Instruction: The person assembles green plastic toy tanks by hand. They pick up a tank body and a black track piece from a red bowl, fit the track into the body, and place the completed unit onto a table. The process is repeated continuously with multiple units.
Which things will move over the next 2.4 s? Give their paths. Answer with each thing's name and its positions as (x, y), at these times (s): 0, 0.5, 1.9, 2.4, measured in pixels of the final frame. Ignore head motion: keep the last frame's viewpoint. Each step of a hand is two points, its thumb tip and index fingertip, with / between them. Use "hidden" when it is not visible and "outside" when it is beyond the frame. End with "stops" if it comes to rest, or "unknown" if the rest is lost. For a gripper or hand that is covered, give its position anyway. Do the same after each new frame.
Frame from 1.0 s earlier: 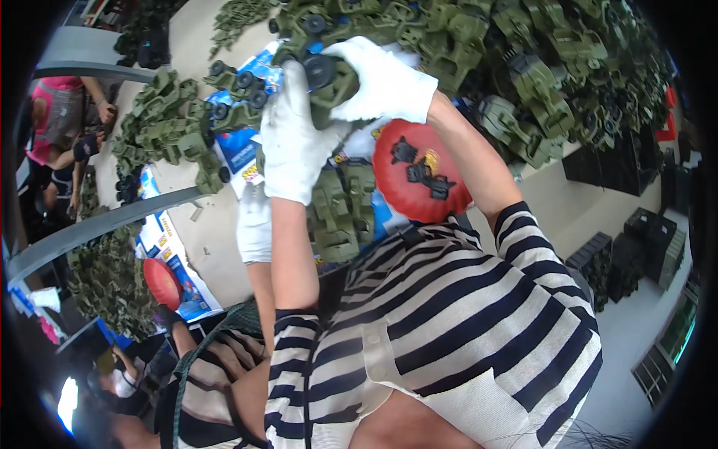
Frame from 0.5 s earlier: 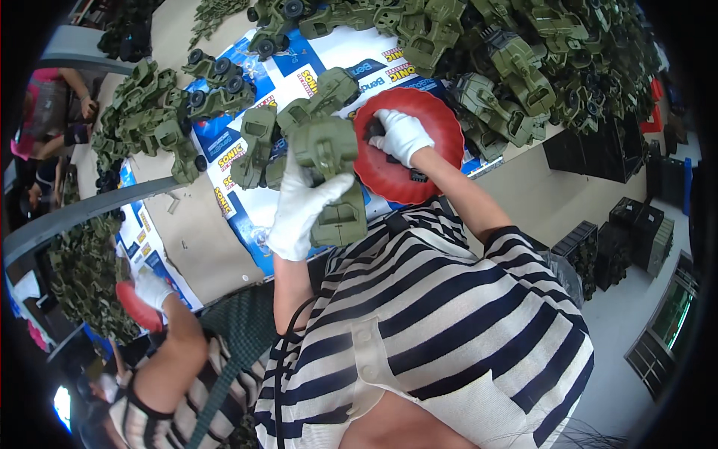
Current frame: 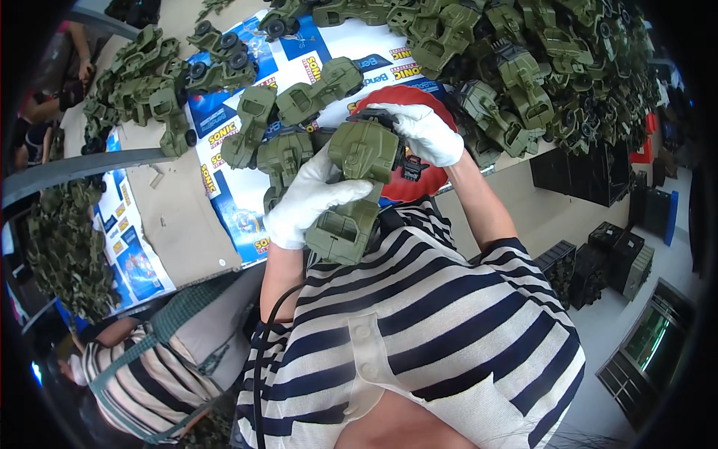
green toy vehicle body: (355, 186) (351, 187) (364, 185) (348, 150)
small black plastic piece: (379, 117) (372, 117) hidden (344, 120)
left hand: (369, 189)/(365, 139) (366, 183)/(358, 137) (329, 113)/(333, 104) (366, 167)/(332, 110)
right hand: (392, 119)/(367, 106) (390, 120)/(364, 107) (355, 113)/(349, 99) (373, 159)/(362, 87)

